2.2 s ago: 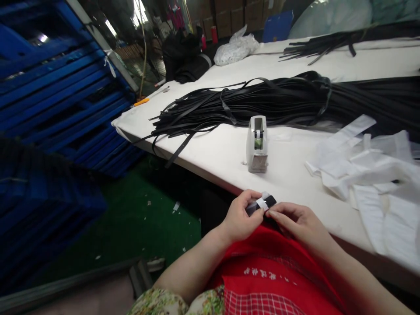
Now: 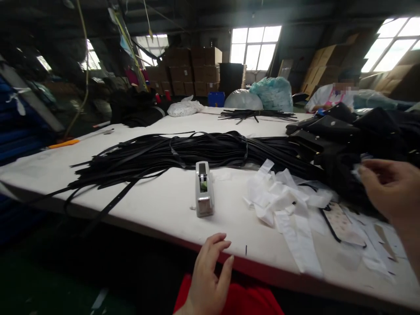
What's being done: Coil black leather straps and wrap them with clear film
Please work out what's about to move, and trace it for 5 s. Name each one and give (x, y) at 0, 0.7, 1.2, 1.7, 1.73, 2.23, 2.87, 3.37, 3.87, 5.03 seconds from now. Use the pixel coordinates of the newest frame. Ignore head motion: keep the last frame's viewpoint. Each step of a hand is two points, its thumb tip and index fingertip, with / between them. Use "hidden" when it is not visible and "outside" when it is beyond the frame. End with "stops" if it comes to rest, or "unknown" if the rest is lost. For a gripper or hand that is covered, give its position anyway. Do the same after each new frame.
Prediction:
clear film sleeve: hidden hidden hidden hidden hidden hidden (277, 194) (282, 177) (300, 119) hidden
left hand: (227, 258)/(230, 245) (226, 258)/(231, 254) unknown
right hand: (356, 169)/(355, 166) (260, 205)/(259, 205) (266, 200)/(267, 201) (280, 188)/(276, 186) (279, 189)/(275, 188) (265, 199)/(266, 202) (282, 188)/(280, 190) (280, 163)/(286, 167) (300, 134)/(296, 124) unknown

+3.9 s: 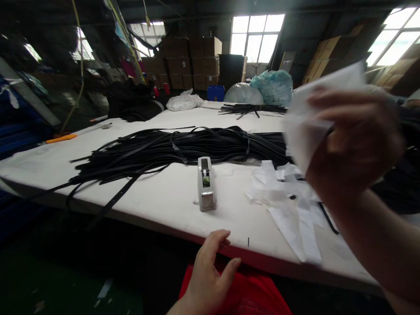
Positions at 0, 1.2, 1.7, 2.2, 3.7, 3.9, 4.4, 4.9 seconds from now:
clear film sleeve: (312, 114) hidden hidden (182, 288) (189, 314) (198, 288) (204, 272) (209, 273)

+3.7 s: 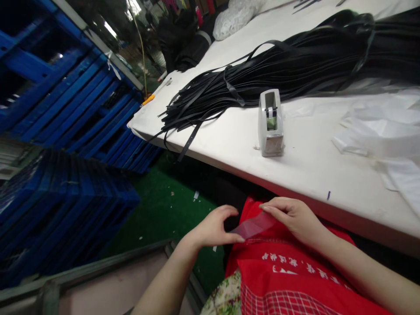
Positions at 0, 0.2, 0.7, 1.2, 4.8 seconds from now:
clear film sleeve: (253, 226) (261, 214) (267, 204) (272, 207) (275, 249)
left hand: (249, 244)/(245, 220) (276, 224)/(269, 219) (275, 216)/(269, 216) (284, 220)/(271, 222) (306, 250)/(286, 246)
right hand: (264, 208)/(260, 213) (266, 213)/(261, 212) (273, 208)/(271, 211) (270, 208)/(282, 220) outside

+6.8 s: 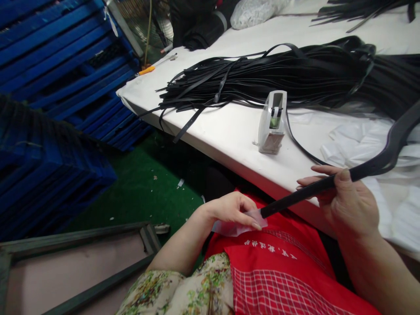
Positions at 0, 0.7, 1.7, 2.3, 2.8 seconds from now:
clear film sleeve: (241, 224) (242, 216) (252, 197) (261, 199) (302, 161)
black leather strap: (361, 171) (336, 147) (311, 167) (300, 187) (341, 145)
left hand: (261, 232)/(260, 230) (269, 203)/(260, 212) (250, 188)/(249, 203) (264, 192)/(262, 206) (300, 153)/(285, 175)
right hand: (342, 168)/(315, 169) (288, 176)/(275, 172) (296, 160)/(267, 162) (285, 176)/(259, 173) outside/(339, 101)

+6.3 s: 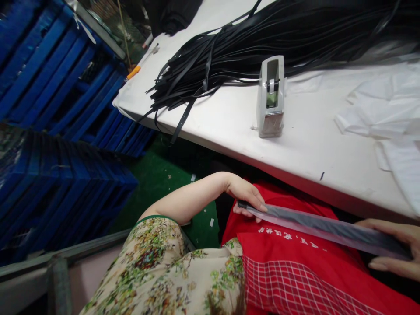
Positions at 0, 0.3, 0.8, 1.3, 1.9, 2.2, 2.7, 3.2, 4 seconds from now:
clear film sleeve: (318, 227) (321, 223) (330, 227) (409, 192) (365, 189) (374, 220) (360, 188) (387, 218) (331, 181)
black leather strap: (318, 224) (322, 219) (332, 224) (409, 192) (365, 189) (374, 220) (360, 188) (387, 218) (331, 181)
left hand: (269, 215)/(260, 223) (276, 206)/(269, 219) (326, 222)/(301, 254) (383, 187)/(392, 184) (385, 173)/(411, 191) (376, 235)/(365, 211) (373, 148)/outside (419, 236)/(372, 230) (365, 181)/(341, 172)
right hand: (362, 254)/(357, 232) (366, 253)/(350, 228) (372, 239)/(342, 207) outside/(362, 227) (324, 231)/(307, 231) outside/(372, 274) (335, 217)/(314, 211) outside/(405, 243) (393, 253)/(341, 241)

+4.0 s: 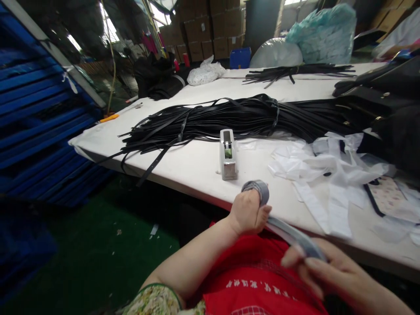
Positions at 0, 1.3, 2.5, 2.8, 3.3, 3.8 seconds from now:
clear film sleeve: (266, 210) (252, 192) (266, 231) (265, 243) (264, 231) (267, 255)
black leather strap: (266, 210) (252, 192) (266, 231) (265, 243) (264, 231) (267, 255)
left hand: (278, 207)/(271, 203) (249, 175)/(256, 175) (261, 216)/(262, 218) (273, 227)/(272, 227) (255, 212)/(260, 217) (263, 236)/(266, 234)
right hand: (302, 256)/(283, 262) (270, 240)/(255, 240) (264, 228)/(258, 232) (266, 237)/(261, 245) (263, 233)/(257, 236) (266, 258)/(260, 254)

